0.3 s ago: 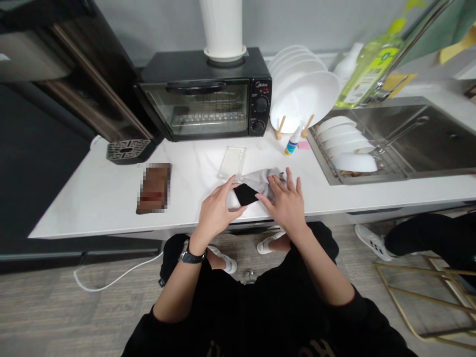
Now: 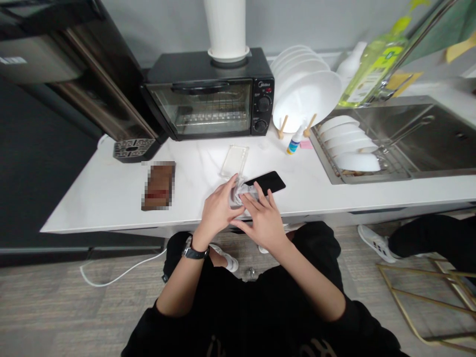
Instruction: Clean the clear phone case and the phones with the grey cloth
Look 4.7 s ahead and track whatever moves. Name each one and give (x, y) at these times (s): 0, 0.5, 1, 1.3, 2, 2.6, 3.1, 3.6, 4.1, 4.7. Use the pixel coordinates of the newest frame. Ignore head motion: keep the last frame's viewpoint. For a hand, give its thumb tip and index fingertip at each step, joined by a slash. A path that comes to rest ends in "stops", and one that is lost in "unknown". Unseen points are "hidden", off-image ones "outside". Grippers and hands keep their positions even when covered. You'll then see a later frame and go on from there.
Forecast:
grey cloth: (242, 193) (256, 183) (269, 181) (244, 191) (242, 193) (246, 188) (268, 179) (263, 194) (262, 197) (269, 187)
right hand: (233, 220)/(241, 194) (244, 197)/(253, 177) (264, 194)/(271, 177) (232, 216)/(239, 192) (232, 221)/(237, 196) (238, 204)/(244, 185) (261, 193)/(268, 175) (259, 211)/(264, 189) (255, 213)/(260, 191) (260, 203)/(268, 182)

